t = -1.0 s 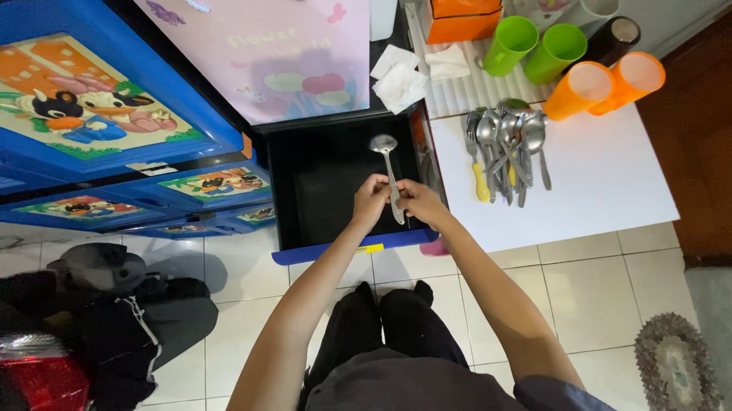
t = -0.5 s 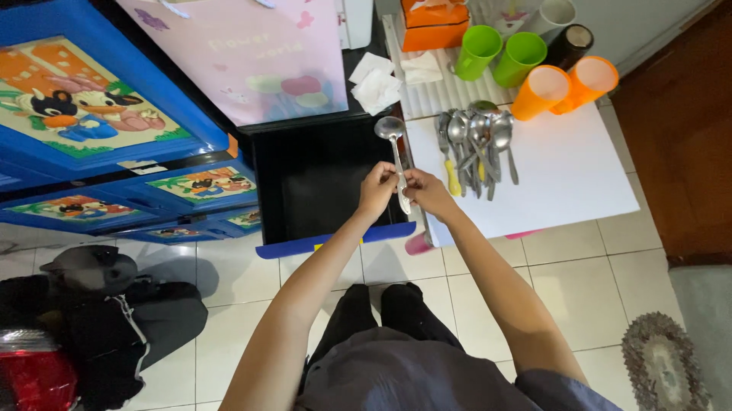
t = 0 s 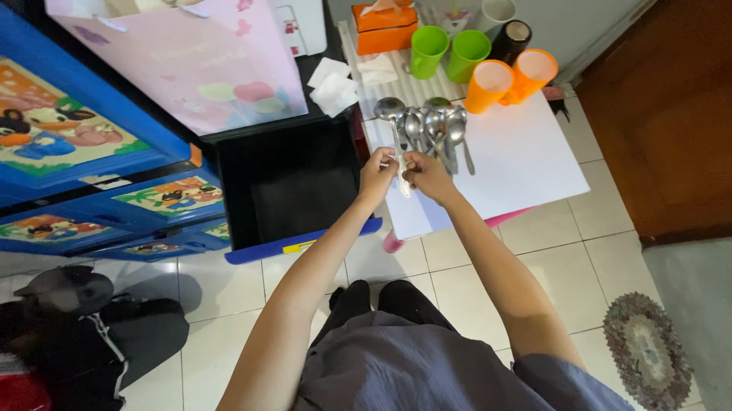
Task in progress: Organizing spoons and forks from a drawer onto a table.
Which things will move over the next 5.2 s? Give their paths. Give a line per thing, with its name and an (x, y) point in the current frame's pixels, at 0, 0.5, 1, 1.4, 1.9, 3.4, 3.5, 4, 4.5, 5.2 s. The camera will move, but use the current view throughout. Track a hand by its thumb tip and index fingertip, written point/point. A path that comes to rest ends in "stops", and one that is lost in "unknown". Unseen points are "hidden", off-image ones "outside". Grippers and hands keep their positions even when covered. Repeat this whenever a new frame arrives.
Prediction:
large metal serving spoon: (397, 144) (430, 143) (443, 147) (441, 148) (438, 147) hidden hidden hidden hidden hidden
left hand: (395, 164)/(395, 154) (425, 166)/(425, 149) (439, 173)/(438, 155) (439, 173)/(436, 154) (429, 166)/(427, 148) (347, 95)/(343, 79) (342, 90)/(340, 76) (339, 80)/(337, 66) (340, 83)/(339, 67) (331, 84)/(328, 68)
right hand: (406, 178)/(402, 163) (435, 172)/(429, 159) (448, 171)/(444, 160) (449, 171)/(443, 162) (452, 162)/(446, 154) (390, 83)/(386, 79) (386, 79)/(382, 76) (362, 74)/(369, 65) (370, 81)/(375, 77) (357, 69)/(359, 64)

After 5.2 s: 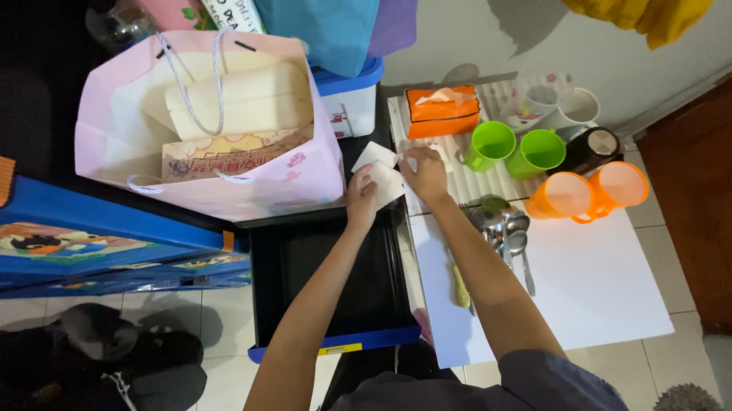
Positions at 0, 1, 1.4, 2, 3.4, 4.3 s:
flat folded white tissue: (376, 158) (396, 145) (413, 178) (411, 233) (408, 298) (349, 312)
left hand: (374, 184)/(372, 164) (381, 188)/(380, 173) (416, 203)/(402, 174) (403, 243)/(403, 230) (397, 296)/(398, 279) (335, 314)/(341, 297)
right hand: (404, 164)/(407, 159) (416, 147)/(414, 140) (427, 184)/(422, 171) (433, 238)/(424, 226) (422, 318)/(419, 290) (353, 326)/(346, 309)

